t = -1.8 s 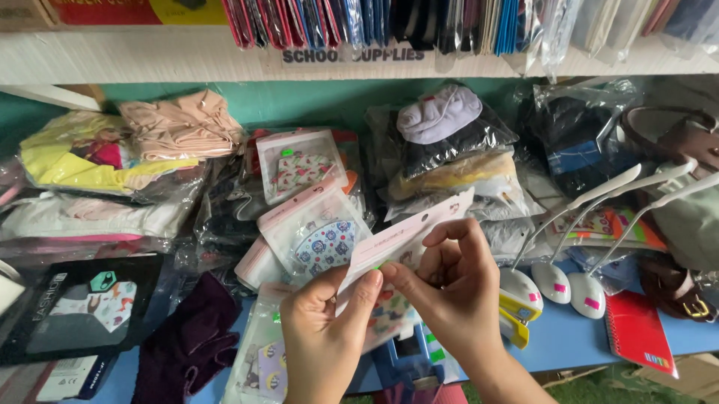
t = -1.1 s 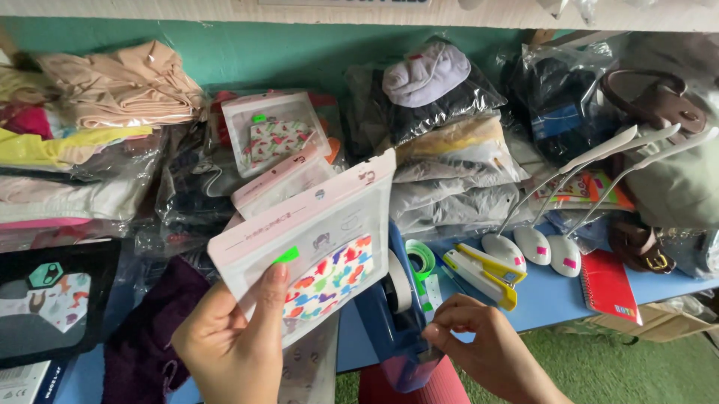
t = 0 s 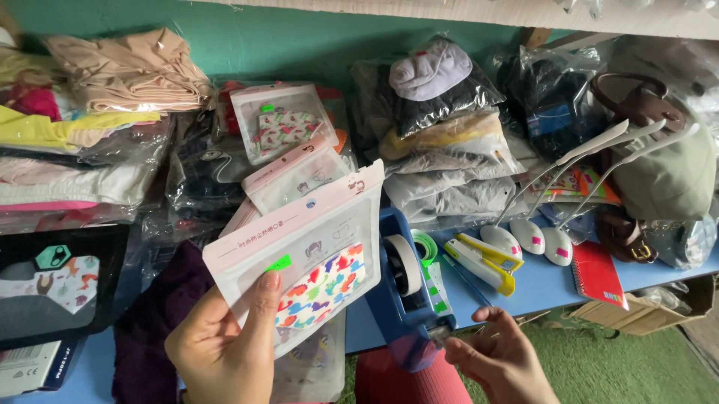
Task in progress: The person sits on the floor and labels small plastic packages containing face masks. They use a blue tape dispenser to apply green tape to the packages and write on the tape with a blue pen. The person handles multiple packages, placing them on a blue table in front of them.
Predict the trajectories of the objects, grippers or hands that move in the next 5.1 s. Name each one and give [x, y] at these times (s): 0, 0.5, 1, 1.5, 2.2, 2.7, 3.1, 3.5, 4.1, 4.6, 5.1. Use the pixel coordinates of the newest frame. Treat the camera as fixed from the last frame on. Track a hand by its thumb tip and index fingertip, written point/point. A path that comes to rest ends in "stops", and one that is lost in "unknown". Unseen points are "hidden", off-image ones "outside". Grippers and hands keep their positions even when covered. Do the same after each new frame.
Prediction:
mask package with multicolored dinosaur print: [306, 260] [322, 264] [329, 268] [379, 294] [404, 329] [286, 364] outside outside outside outside outside
left hand: [275, 291]/[267, 275] [285, 291]/[284, 269] [290, 294]/[287, 271] [320, 293]/[339, 293] [332, 290]/[356, 307] [224, 319]/[250, 325] [125, 397]/[188, 367] outside/[151, 396] outside/[153, 398] outside outside/[144, 379]
right hand: [462, 344]/[473, 319] [448, 350]/[461, 341] [444, 353]/[460, 345] [452, 348]/[486, 321] [388, 295]/[392, 281] [302, 300]/[249, 269] [183, 374]/[118, 361] outside/[58, 390] outside outside [135, 363]/[80, 317]

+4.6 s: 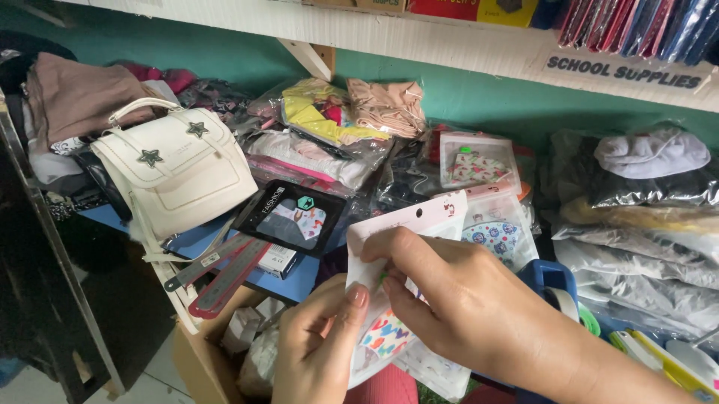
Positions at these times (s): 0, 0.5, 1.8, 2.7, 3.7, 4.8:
mask package with multicolored dinosaur print: [393, 294] [402, 281] [450, 278] [443, 326] [514, 320] [514, 320]
roll of green label tape: [601, 334] [601, 334] [601, 334] [601, 334] [598, 344] [626, 348]
left hand: [364, 296]/[389, 302] [367, 293]/[388, 291] [384, 308]/[403, 306] [414, 284]/[404, 259] [538, 315]/[544, 284] [630, 347]/[629, 349]
right hand: [393, 297]/[376, 259] [406, 273]/[409, 231] [440, 251]/[478, 161] outside outside [633, 381]/[639, 371]

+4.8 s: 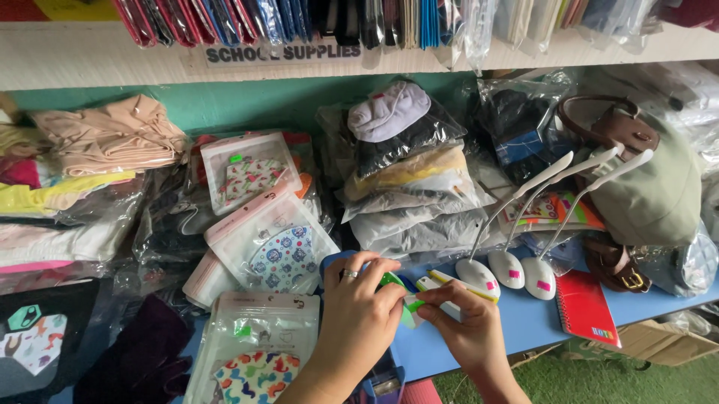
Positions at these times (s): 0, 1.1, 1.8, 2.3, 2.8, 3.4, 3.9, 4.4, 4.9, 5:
mask package with blue cartoon and red dot print: [273, 245] [273, 245] [273, 245] [273, 245] [273, 245] [285, 237] [278, 209] [329, 278] [329, 270] [325, 268]
roll of green label tape: [402, 294] [406, 292] [408, 292] [408, 295] [412, 313] [392, 297] stops
left hand: [399, 296]/[398, 300] [408, 302]/[407, 303] [417, 304]/[415, 310] [417, 305]/[418, 308] [381, 294]/[393, 261] [252, 236]/[216, 221] [235, 203]/[244, 209] [289, 285]/[304, 312] [308, 309]/[301, 280] [309, 311]/[300, 283]
right hand: [422, 313]/[422, 303] [424, 317]/[424, 297] [429, 316]/[434, 313] [431, 316]/[438, 316] [450, 308]/[451, 300] [448, 320]/[450, 310] [415, 301]/[429, 254] [335, 287]/[348, 243] [331, 296]/[356, 259] [329, 297]/[356, 260]

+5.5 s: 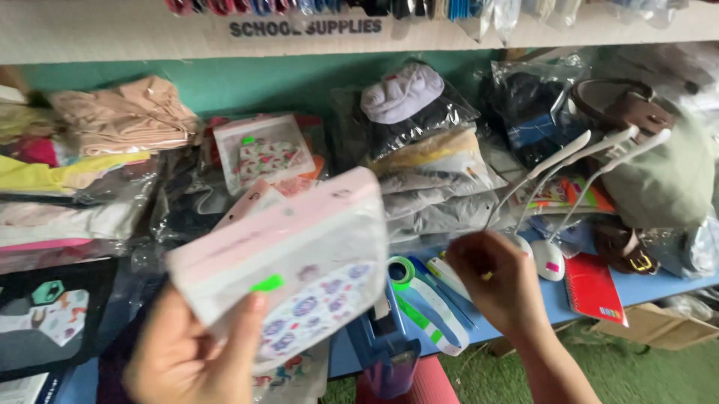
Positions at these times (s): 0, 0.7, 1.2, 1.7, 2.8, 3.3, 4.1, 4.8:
mask package with blue cartoon and red dot print: [290, 273] [216, 297] [196, 309] [204, 312] [203, 315] [219, 321] [205, 395] [204, 395]
left hand: [258, 315]/[229, 268] [193, 358]/[126, 309] [170, 374]/[103, 327] [177, 375]/[113, 328] [178, 371]/[112, 325] [195, 366]/[134, 326] [191, 382]/[166, 293] [183, 389]/[148, 292]
right hand: [452, 259]/[452, 256] [407, 332]/[413, 340] [415, 328]/[413, 323] [442, 355]/[447, 322] [442, 362]/[440, 332] [434, 374]/[445, 350] [235, 346]/[191, 321] [218, 346]/[152, 324]

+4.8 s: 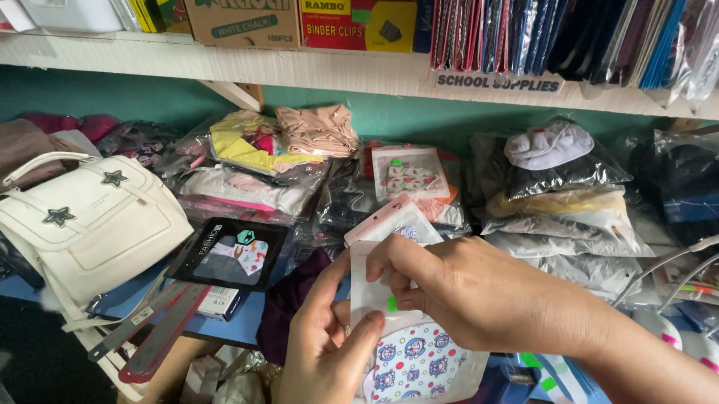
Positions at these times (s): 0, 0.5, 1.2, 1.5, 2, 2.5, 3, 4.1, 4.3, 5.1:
mask package with blue cartoon and red dot print: [413, 328] [408, 323] [386, 288] [410, 309] [411, 307] [423, 312] [342, 278] [391, 328] stops
blue pen: [567, 351] [567, 351] [567, 351] [567, 351] [567, 351] [567, 351] [567, 351] [567, 351] [567, 351] outside
left hand: [375, 328]/[362, 255] [388, 321]/[362, 250] [386, 315]/[351, 249] [382, 316]/[339, 240] [386, 319]/[335, 253] [398, 329]/[339, 251] [314, 298]/[253, 224] [470, 341]/[424, 291] outside/[473, 379] outside
right hand: [418, 302]/[387, 271] [410, 308]/[384, 277] [415, 292]/[399, 249] [420, 265]/[448, 193] [445, 299]/[467, 218] [451, 291]/[481, 219] [544, 279]/[567, 224] [587, 379]/[584, 371] [584, 383]/[586, 384] [574, 373]/[580, 376]

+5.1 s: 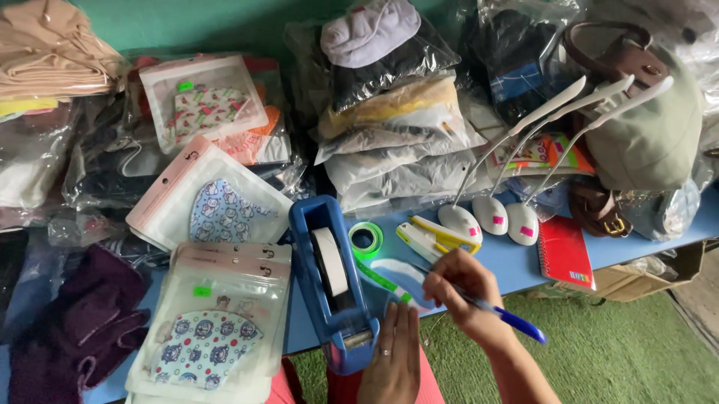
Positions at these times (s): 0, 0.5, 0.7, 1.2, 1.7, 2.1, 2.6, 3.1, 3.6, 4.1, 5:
blue pen: [492, 310] [497, 334] [483, 362] [482, 363] [485, 307] [474, 284] [465, 273] [462, 277] [461, 276] [464, 275] [473, 276]
left hand: [412, 348]/[414, 314] [410, 354]/[426, 307] [413, 359]/[423, 308] [408, 355]/[427, 313] [396, 347]/[402, 305] [408, 342]/[411, 305] [407, 339]/[415, 297] [405, 342]/[415, 302] [407, 338]/[415, 300] [404, 340]/[415, 300] [426, 321]/[418, 298]
right hand: [429, 282]/[434, 282] [458, 285]/[429, 288] [443, 320]/[451, 313] [436, 331]/[450, 316] [425, 273]/[418, 282] [414, 267]/[415, 281] [412, 272]/[431, 288] [409, 276]/[428, 291] [411, 277]/[429, 291] [414, 277]/[434, 291] [424, 277]/[440, 292]

